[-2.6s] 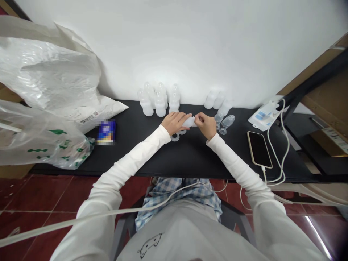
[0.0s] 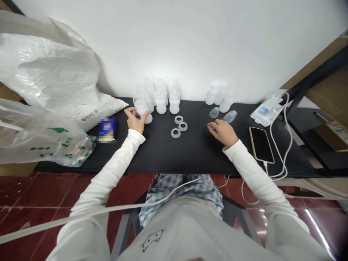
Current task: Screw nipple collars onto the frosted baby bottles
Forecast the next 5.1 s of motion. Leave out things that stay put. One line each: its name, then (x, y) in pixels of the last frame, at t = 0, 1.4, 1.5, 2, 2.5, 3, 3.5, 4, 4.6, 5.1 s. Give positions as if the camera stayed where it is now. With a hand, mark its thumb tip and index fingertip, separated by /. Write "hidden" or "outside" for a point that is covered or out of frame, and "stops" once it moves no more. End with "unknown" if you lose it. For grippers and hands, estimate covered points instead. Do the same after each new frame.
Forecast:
white collar ring: (176, 133) (191, 114) (191, 114) (190, 114) (188, 116) (189, 114) (189, 116) (189, 116) (188, 117) (214, 106)
clear bottle cap: (137, 101) (141, 91) stops
left hand: (148, 109)/(136, 106) (189, 114)/(190, 111) (190, 115)/(190, 111) (189, 115)/(188, 113) (190, 116)/(188, 117) (190, 117)/(186, 114) (191, 117)/(185, 117) (190, 118)/(185, 117) (189, 116)/(185, 116) (197, 112)/(199, 106)
right hand: (208, 127)/(208, 126) (193, 113)/(196, 115) (192, 114)/(196, 117) (192, 116)/(193, 109) (190, 118)/(190, 116) (191, 116)/(190, 111) (189, 117)/(191, 115) (190, 117)/(190, 114) (193, 118)/(193, 113) (216, 103)/(217, 105)

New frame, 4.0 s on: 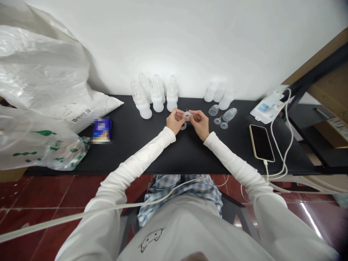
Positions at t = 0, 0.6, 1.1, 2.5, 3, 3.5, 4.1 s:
frosted baby bottle: (210, 92) (210, 92) (210, 92) (180, 119) (184, 124) (177, 124) (177, 120)
white collar ring: (187, 115) (186, 115) (213, 104) (197, 115) (199, 117) (194, 117) (192, 113)
clear silicone nipple: (187, 115) (188, 111) hidden (203, 115) (204, 115) (201, 116) (198, 111)
left hand: (188, 116)/(183, 115) (188, 114)/(183, 114) (196, 110)/(198, 103) (188, 108)/(189, 121) (192, 113)/(192, 117) (186, 112)/(191, 123) (184, 106)/(185, 114)
right hand: (188, 115)/(189, 112) (192, 117)/(191, 111) (215, 101)/(216, 103) (202, 119)/(202, 115) (202, 114)/(199, 112) (200, 121)/(198, 113) (195, 119)/(195, 111)

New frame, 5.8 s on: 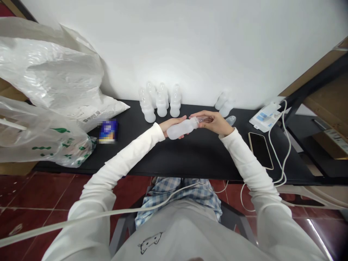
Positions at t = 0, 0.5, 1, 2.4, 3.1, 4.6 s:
frosted baby bottle: (179, 129) (184, 122) (190, 120) (177, 127) (163, 114) (162, 114)
white collar ring: (194, 123) (196, 119) hidden (191, 121) (163, 105) (161, 105)
white collar ring: hidden hidden hidden hidden (179, 124) (187, 116)
clear bottle cap: hidden hidden hidden (199, 118) (163, 99) (160, 99)
left hand: (189, 115)/(190, 124) (190, 132)/(190, 117) (194, 123)/(196, 113) (186, 129)/(187, 121) (169, 121)/(158, 112) (186, 112)/(183, 115)
right hand: (196, 126)/(191, 117) (195, 126)/(194, 115) (204, 110)/(200, 117) (191, 118)/(195, 117) (178, 126)/(179, 122) (214, 128)/(213, 127)

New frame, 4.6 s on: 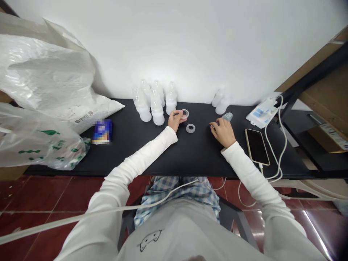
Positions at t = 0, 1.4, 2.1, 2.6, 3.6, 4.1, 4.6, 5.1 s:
frosted baby bottle: (222, 105) (222, 105) (222, 105) (222, 105) (222, 105) (222, 105) (225, 103) (203, 112)
white collar ring: (184, 114) (187, 117) (187, 116) (188, 116) (195, 113) (210, 109) (240, 103) (214, 108)
clear silicone nipple: (214, 125) (188, 118) (187, 116) (187, 113) (195, 112) (210, 108) (215, 108) (219, 107)
left hand: (183, 110)/(180, 113) (189, 115)/(184, 116) (187, 116)/(183, 115) (188, 118)/(184, 115) (162, 126)/(163, 123) (177, 122)/(179, 121) (230, 108)/(218, 100) (205, 120)/(201, 110)
right hand: (212, 126)/(211, 124) (187, 114)/(188, 113) (188, 116)/(186, 112) (186, 117)/(187, 114) (196, 109)/(196, 108) (212, 107)/(213, 107) (244, 101)/(252, 97) (216, 110)/(218, 104)

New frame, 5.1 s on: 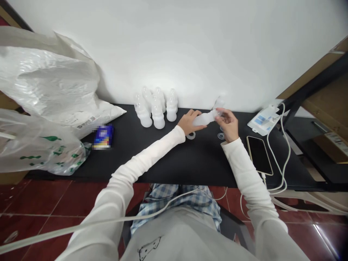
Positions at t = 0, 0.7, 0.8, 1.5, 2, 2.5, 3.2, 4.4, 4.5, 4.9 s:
frosted baby bottle: (202, 120) (181, 132) (182, 131) (181, 133) (187, 132) (180, 127) (182, 131) (181, 128) (179, 127) (174, 118)
white collar ring: (214, 115) (197, 127) (197, 125) (194, 125) (199, 130) (190, 124) (196, 126) (192, 124) (186, 122) (173, 109)
clear silicone nipple: (219, 114) (203, 127) (204, 123) (199, 122) (198, 122) (197, 122) hidden hidden hidden hidden
clear bottle cap: (229, 124) (229, 124) (229, 124) (229, 124) (229, 124) (220, 124) (204, 125) (197, 122) (191, 119) (172, 102)
left hand: (205, 127)/(202, 116) (192, 124)/(188, 134) (192, 124)/(189, 131) (190, 122)/(190, 133) (194, 133)/(192, 127) (187, 132)/(183, 120) (188, 128)/(188, 127) (186, 132)/(180, 122) (183, 131)/(176, 123) (177, 126)/(170, 120)
right hand: (215, 117)/(218, 111) (198, 134)/(198, 123) (198, 132)/(199, 120) (192, 125)/(193, 123) (194, 126)/(195, 125) (216, 115)/(218, 115) (199, 123)/(196, 119) (194, 116)/(193, 118) (200, 116)/(199, 115) (223, 134)/(223, 134)

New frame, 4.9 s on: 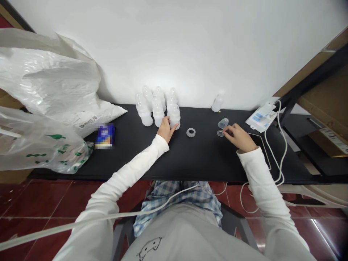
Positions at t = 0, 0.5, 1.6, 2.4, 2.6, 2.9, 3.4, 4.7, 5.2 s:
white collar ring: (191, 133) (191, 133) (195, 119) (193, 122) stops
clear silicone nipple: (220, 133) (220, 133) (197, 119) (195, 122) stops
left hand: (177, 124)/(170, 118) (176, 124)/(173, 123) (195, 118)/(191, 118) (195, 121)/(192, 121) (194, 123)/(192, 123) (193, 123)/(191, 121) (195, 124)/(191, 122) (196, 120)/(193, 121) (196, 120)/(191, 122)
right hand: (223, 132)/(222, 132) (220, 137)/(217, 134) (195, 118)/(197, 116) (193, 121)/(193, 121) stops

